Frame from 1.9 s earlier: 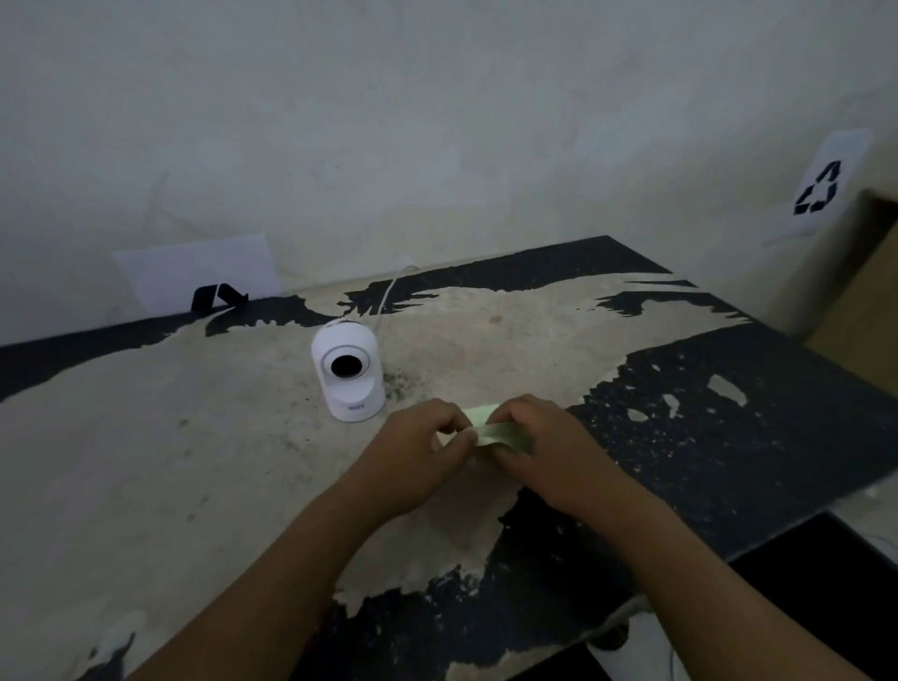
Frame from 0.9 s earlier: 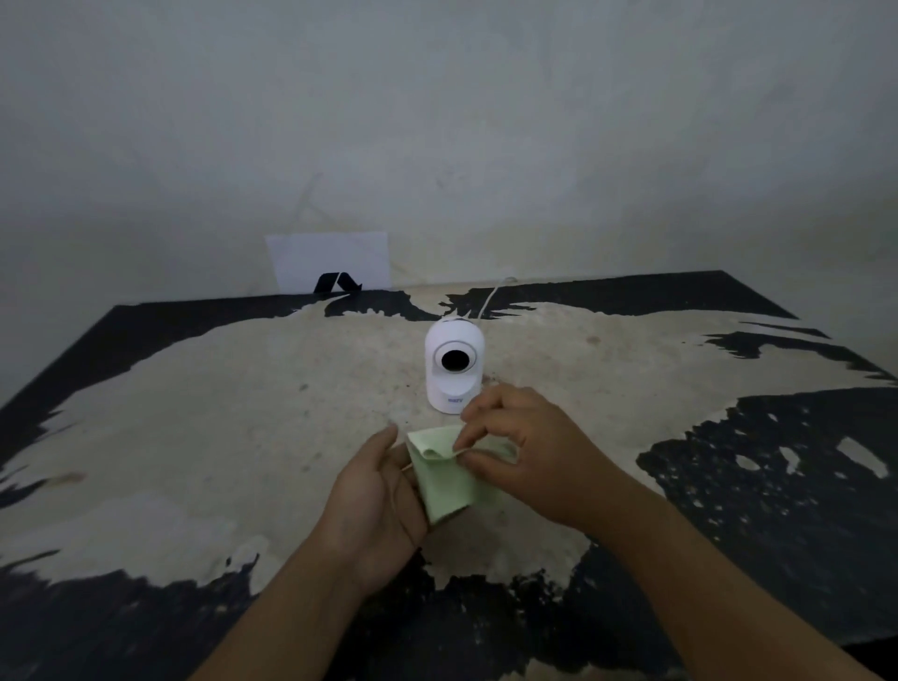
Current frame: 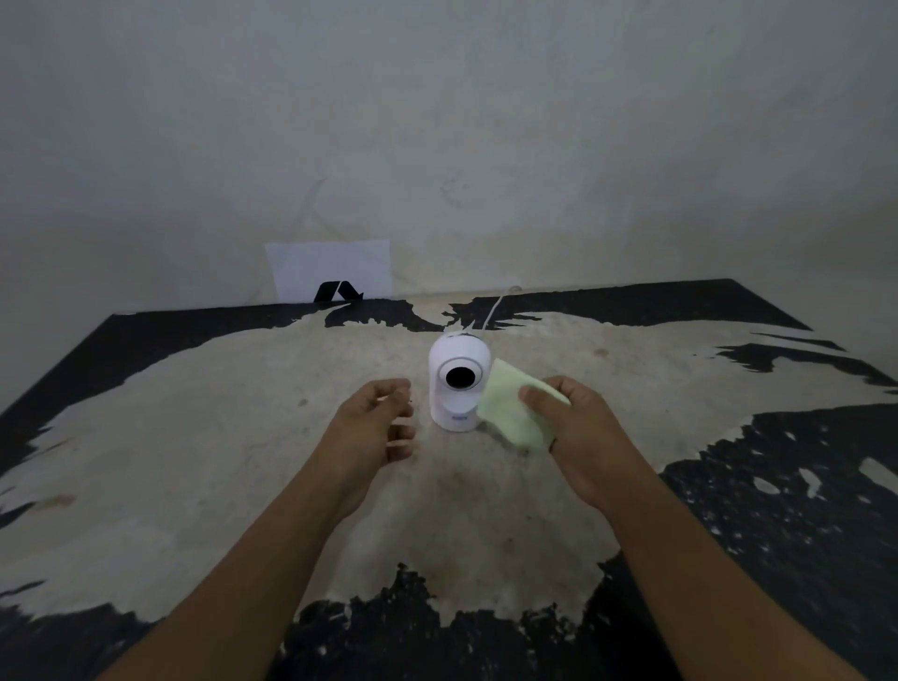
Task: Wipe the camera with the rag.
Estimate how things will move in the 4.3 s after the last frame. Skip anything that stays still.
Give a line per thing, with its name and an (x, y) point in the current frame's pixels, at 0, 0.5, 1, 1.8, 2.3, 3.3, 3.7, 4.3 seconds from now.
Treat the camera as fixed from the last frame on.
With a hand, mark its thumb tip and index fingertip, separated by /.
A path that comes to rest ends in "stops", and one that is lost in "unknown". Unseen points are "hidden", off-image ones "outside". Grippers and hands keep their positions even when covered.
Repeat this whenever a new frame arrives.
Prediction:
light green rag: (516, 404) (493, 390) (489, 389) (483, 358) (485, 421) (404, 388) (429, 371) (440, 351)
left hand: (405, 393)/(415, 387) (474, 421)/(434, 368) (472, 417)/(432, 372) (470, 415)/(431, 372) (468, 420)/(431, 376) (404, 382)/(410, 381) (452, 382)/(455, 348) (456, 371)/(452, 330)
right hand: (521, 388)/(523, 399) (475, 389)/(478, 371) (477, 389)/(481, 355) (481, 383)/(493, 338) (483, 411)/(466, 416) (478, 342)/(475, 331) stops

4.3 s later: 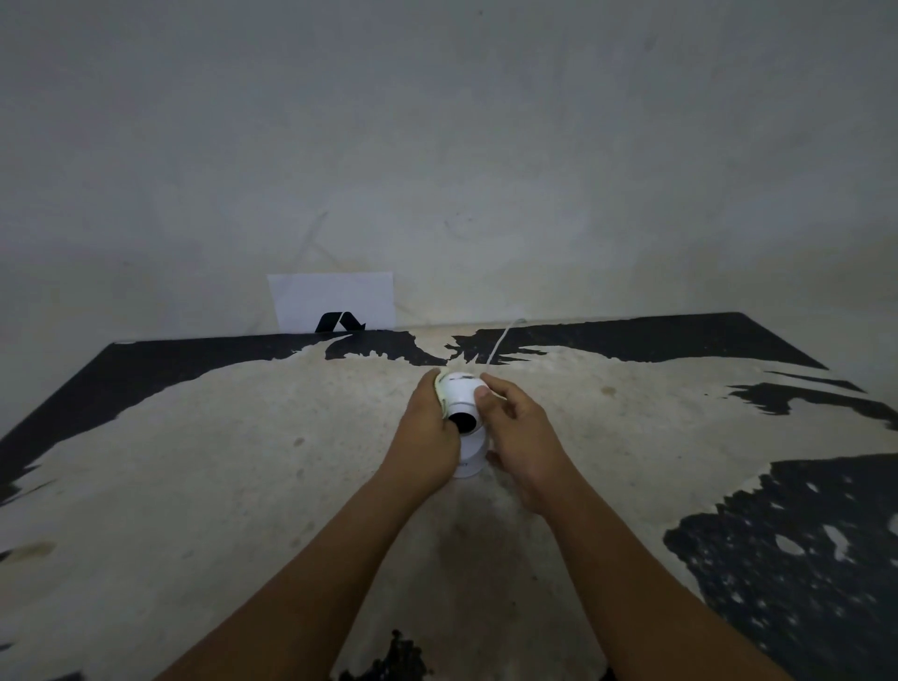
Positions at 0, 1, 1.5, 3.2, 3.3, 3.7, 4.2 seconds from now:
light green rag: (442, 393) (440, 455) (466, 409) hidden hidden (459, 374) (481, 384)
left hand: (458, 416)/(455, 372) (448, 468)/(452, 450) (456, 381)/(466, 366) (463, 449)/(430, 414) (478, 454)/(436, 416) (441, 460)/(422, 415) (476, 454)/(434, 408)
right hand: (481, 388)/(479, 376) (479, 390)/(479, 377) (462, 399)/(466, 350) (399, 383)/(430, 367) (422, 363)/(447, 362) (398, 422)/(421, 378) (461, 383)/(473, 372)

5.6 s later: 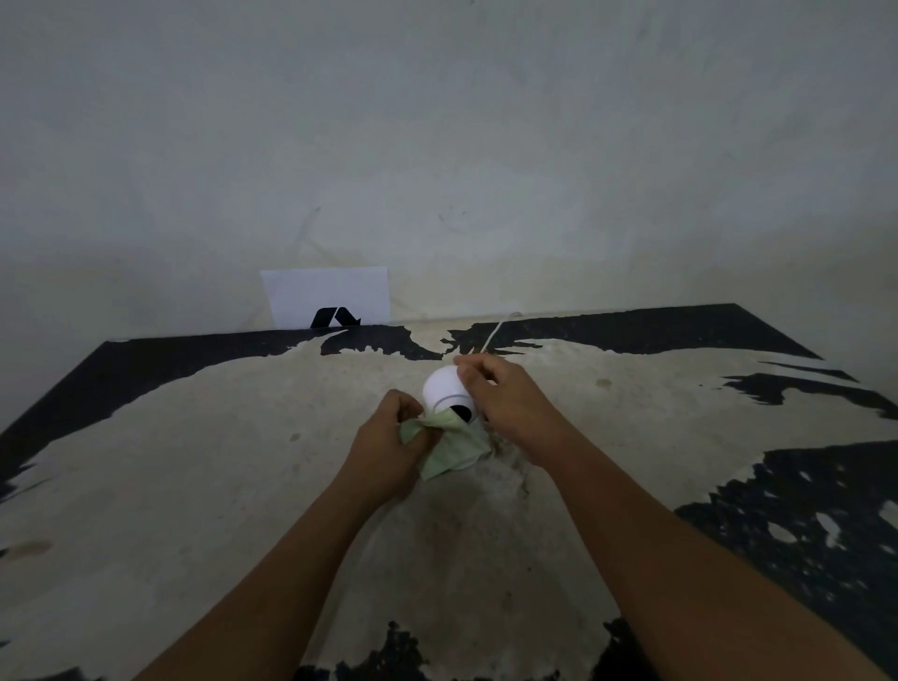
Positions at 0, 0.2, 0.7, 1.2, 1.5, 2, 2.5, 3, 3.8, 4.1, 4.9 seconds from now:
light green rag: (448, 440) (461, 447) (464, 456) (478, 457) (444, 446) (480, 447) (428, 443) (456, 452) (419, 462) (471, 462) (468, 456)
left hand: (437, 424)/(424, 413) (460, 428)/(435, 390) (458, 438)/(437, 391) (475, 433)/(433, 394) (445, 423)/(432, 404) (472, 430)/(428, 407) (408, 437)/(408, 454) (416, 425)/(432, 421) (407, 387)/(437, 368) (407, 387)/(437, 371) (413, 392)/(440, 370)
right hand: (463, 366)/(452, 363) (462, 367)/(452, 363) (461, 367)/(452, 366) (462, 367)/(451, 364) (462, 366)/(452, 365) (462, 366)/(451, 364) (464, 360)/(466, 344) (473, 452)/(476, 451) (433, 460)/(480, 385) (469, 443)/(488, 376) (475, 434)/(477, 376)

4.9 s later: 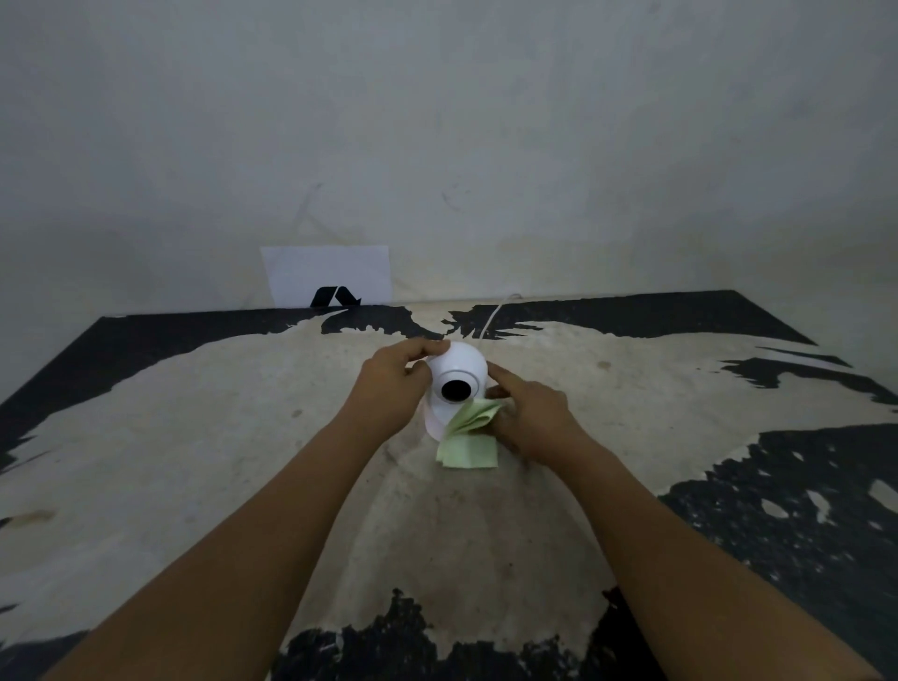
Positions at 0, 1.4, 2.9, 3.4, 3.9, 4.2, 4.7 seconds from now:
light green rag: (470, 433) (470, 427) (442, 390) (461, 401) (446, 394) (477, 410) (446, 347)
left hand: (416, 369)/(444, 347) (477, 455)/(458, 405) (439, 379)/(437, 362) (462, 390)/(436, 362) (436, 386)/(432, 363) (475, 395)/(435, 361) (433, 331)/(418, 355)
right hand: (477, 412)/(480, 355) (476, 416)/(481, 434) (473, 342)/(461, 348) (474, 343)/(461, 346) (474, 344)/(461, 347) (475, 339)/(463, 344) (475, 329)/(467, 319)

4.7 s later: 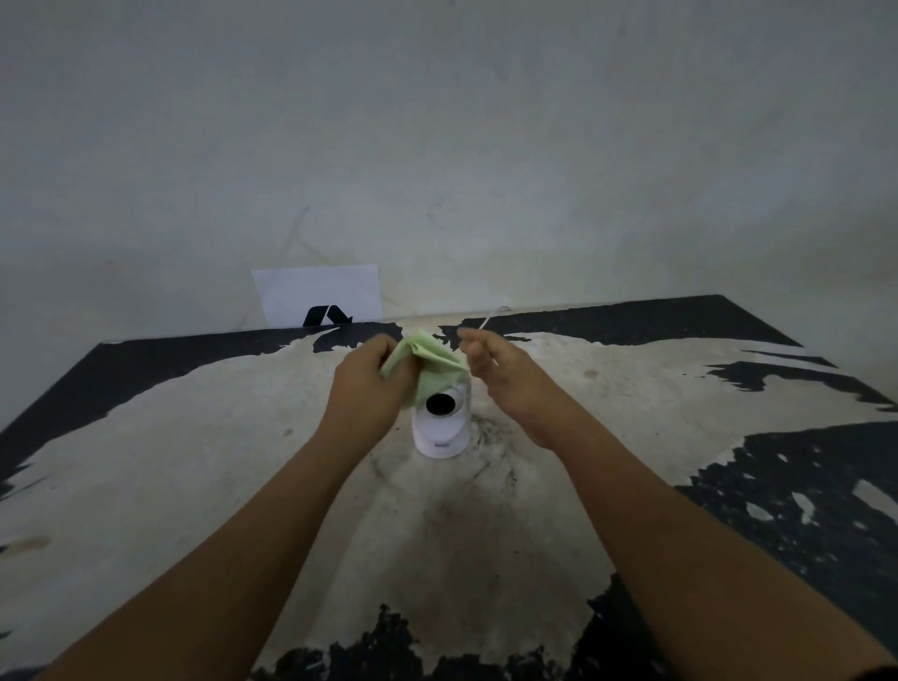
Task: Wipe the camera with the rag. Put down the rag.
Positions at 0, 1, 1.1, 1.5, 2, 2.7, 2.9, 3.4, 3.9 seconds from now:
light green rag: (428, 364) (466, 422) (471, 428) (431, 359) (451, 353) (404, 440) (407, 455) (491, 451) (540, 482)
left hand: (414, 348)/(401, 372) (430, 366)/(404, 350) (429, 366)/(405, 350) (437, 367)/(427, 310) (451, 325)/(459, 373) (398, 437)/(406, 437) (385, 449)/(409, 438) (479, 469)/(508, 453) (507, 453)/(530, 462)
right hand: (453, 346)/(449, 335) (476, 346)/(438, 380) (480, 364)/(448, 389) (470, 293)/(432, 306) (456, 366)/(478, 352) (460, 365)/(466, 372) (462, 376)/(473, 369) (509, 455)/(498, 460) (579, 466)/(576, 474)

